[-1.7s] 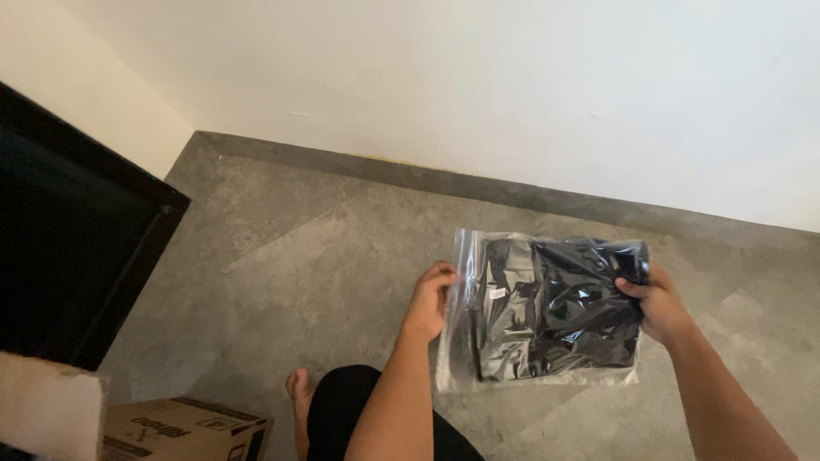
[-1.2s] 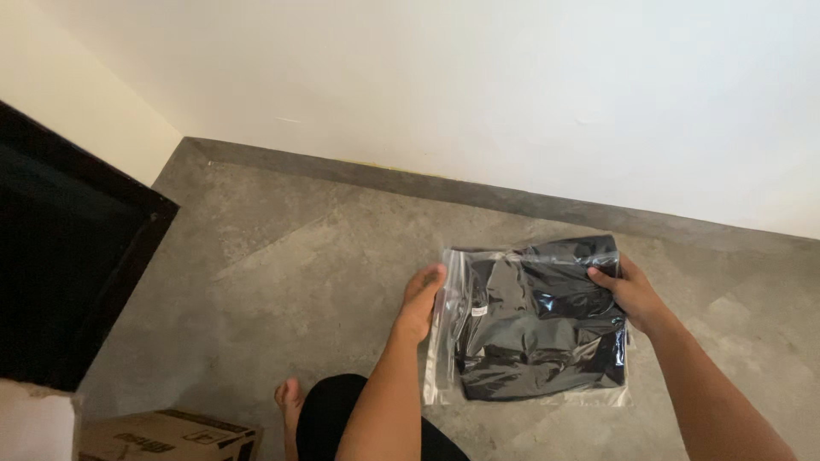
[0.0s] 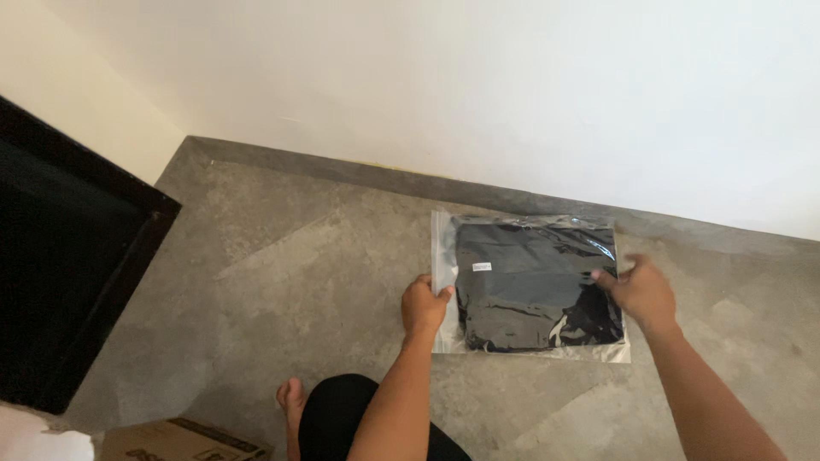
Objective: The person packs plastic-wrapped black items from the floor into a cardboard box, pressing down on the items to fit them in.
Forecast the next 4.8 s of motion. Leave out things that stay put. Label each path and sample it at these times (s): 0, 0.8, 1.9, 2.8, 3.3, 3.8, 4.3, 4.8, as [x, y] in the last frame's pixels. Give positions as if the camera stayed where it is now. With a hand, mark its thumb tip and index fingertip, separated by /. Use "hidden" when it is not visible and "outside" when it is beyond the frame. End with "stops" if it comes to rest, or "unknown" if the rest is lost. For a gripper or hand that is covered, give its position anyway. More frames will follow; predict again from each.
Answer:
black garment in clear plastic bag: [532, 286] [526, 281] [234, 309] outside outside outside outside outside
left hand: [451, 287]/[437, 284] [439, 280]/[438, 266] outside outside outside outside outside outside
right hand: [591, 269]/[628, 259] [600, 272]/[598, 249] [317, 245]/[305, 218] outside outside outside outside outside

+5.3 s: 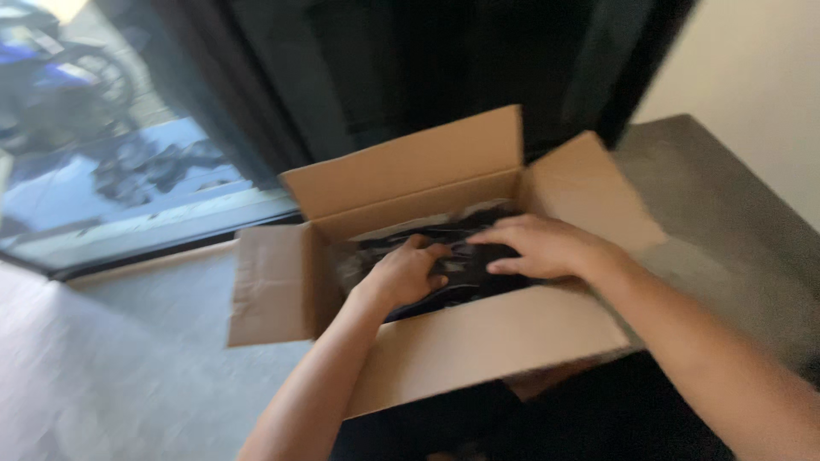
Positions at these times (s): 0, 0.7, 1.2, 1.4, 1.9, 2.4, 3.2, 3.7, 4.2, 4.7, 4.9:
black garment in clear plastic bag: outside outside outside outside outside outside outside outside outside [661, 232] [523, 229]
left hand: [445, 279]/[449, 253] [809, 313]/[809, 302] outside [808, 424]/[803, 397] [814, 407]/outside outside outside/[801, 401] outside [811, 280]/outside [508, 204]/[518, 158] [394, 227]/[403, 197]
right hand: [490, 269]/[475, 243] outside/[816, 338] outside outside outside outside outside outside outside [766, 232]/[766, 197] [621, 207]/[626, 167]

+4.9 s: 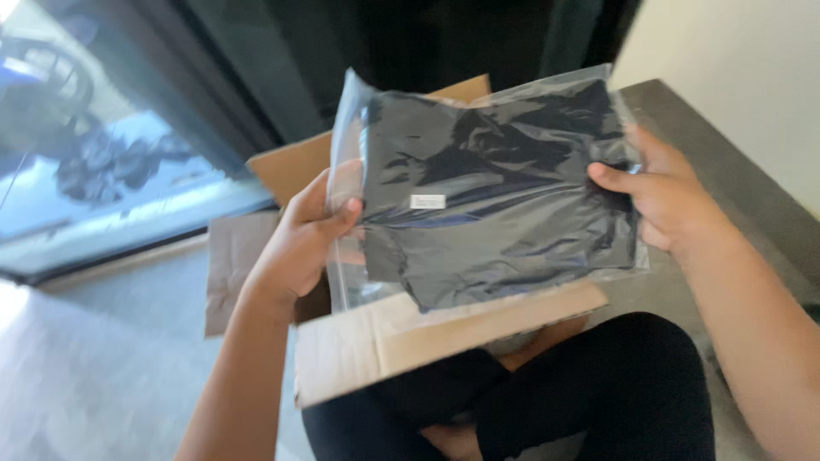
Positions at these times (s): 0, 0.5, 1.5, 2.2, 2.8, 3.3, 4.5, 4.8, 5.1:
black garment in clear plastic bag: [487, 192] [420, 228] [419, 251] [417, 243] [420, 238] [414, 238] [464, 211] stops
left hand: [361, 200]/[370, 169] [325, 266]/[295, 205] [357, 281]/[379, 250] [400, 288]/[396, 275] [398, 274]/[394, 265] [408, 252]/[400, 247] [765, 377]/[758, 350] [764, 374]/[742, 353] [754, 355]/[756, 352]
right hand: [589, 168]/[594, 128] [477, 223]/[481, 156] [495, 280]/[428, 238] [457, 284]/[420, 266] [466, 263]/[438, 248] [461, 252]/[441, 231] outside outside outside

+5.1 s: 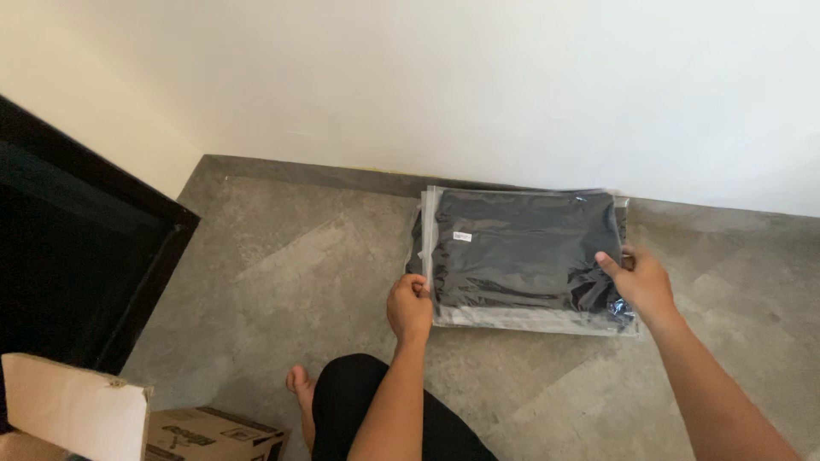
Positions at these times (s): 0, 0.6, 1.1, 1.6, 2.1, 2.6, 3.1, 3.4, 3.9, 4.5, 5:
black garment in clear plastic bag: [525, 260] [525, 267] [520, 281] [510, 268] [398, 231] [154, 351] outside outside outside outside outside
left hand: [423, 288]/[423, 283] [442, 272]/[441, 265] [428, 270]/[430, 262] [404, 255]/[413, 244] [265, 233]/[268, 205] outside outside outside outside outside outside
right hand: [598, 251]/[619, 252] [602, 256]/[605, 245] [589, 269]/[587, 258] [585, 252]/[582, 235] [483, 197]/[477, 174] [269, 246]/[248, 212] [41, 442]/outside outside/[8, 431] outside [233, 415]/[142, 441] outside

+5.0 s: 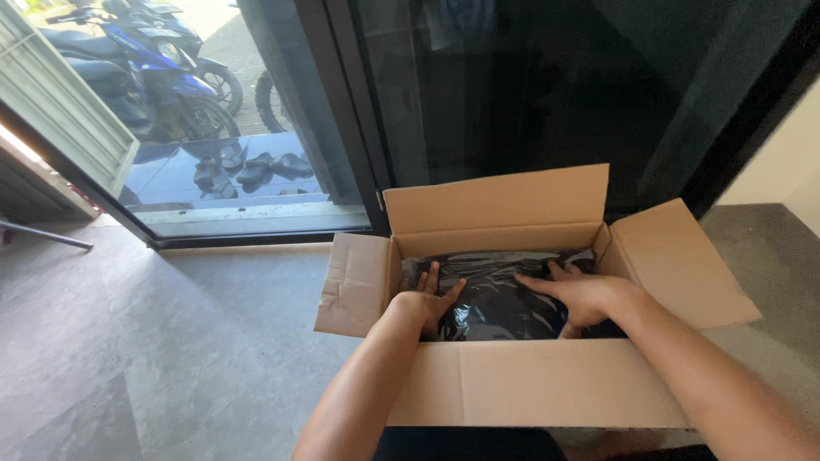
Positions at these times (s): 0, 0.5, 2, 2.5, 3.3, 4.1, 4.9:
black garment in clear plastic bag: [497, 298] [494, 295] [676, 307] stops
navy garment in clear plastic bag: outside outside outside outside outside outside [802, 326]
left hand: [436, 336]/[459, 283] [440, 346]/[458, 276] outside outside outside outside [629, 258]/[659, 200]
right hand: [562, 349]/[520, 278] [542, 338]/[501, 299] outside outside outside outside outside

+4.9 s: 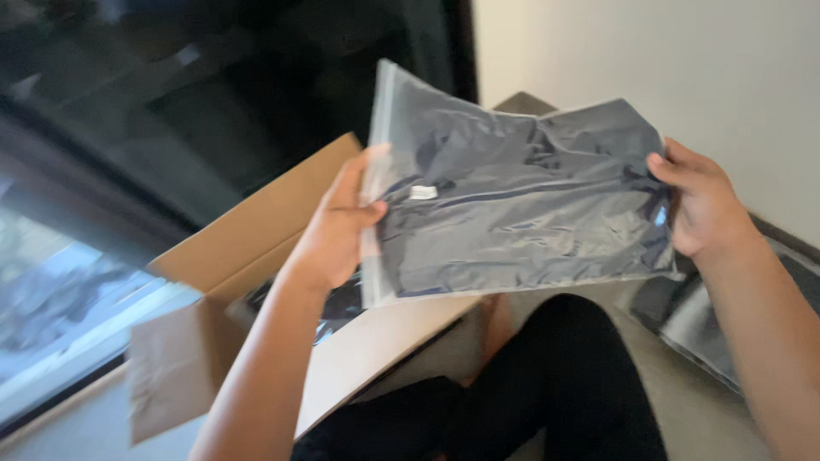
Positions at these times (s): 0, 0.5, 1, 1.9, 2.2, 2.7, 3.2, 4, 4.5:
navy garment in clear plastic bag: [519, 199] [337, 250] [334, 281] [344, 278] [338, 279] [345, 279] [328, 271] stops
black garment in clear plastic bag: [711, 327] [711, 327] [711, 327] [711, 327] [711, 327] [711, 327] [711, 327] [711, 327] outside
left hand: [388, 211]/[387, 151] [221, 336]/[199, 267] [282, 320]/[269, 281] [290, 323]/[306, 288] [320, 333]/[317, 282] [329, 315]/[326, 291] [411, 225]/[397, 215] [716, 319]/[689, 290] [682, 339]/[684, 329]
right hand: [647, 158]/[634, 152] [414, 182]/[399, 159] [379, 253]/[354, 213] [404, 292]/[362, 251] [393, 290]/[349, 279] [377, 296]/[360, 280] [408, 213]/[403, 199] outside outside

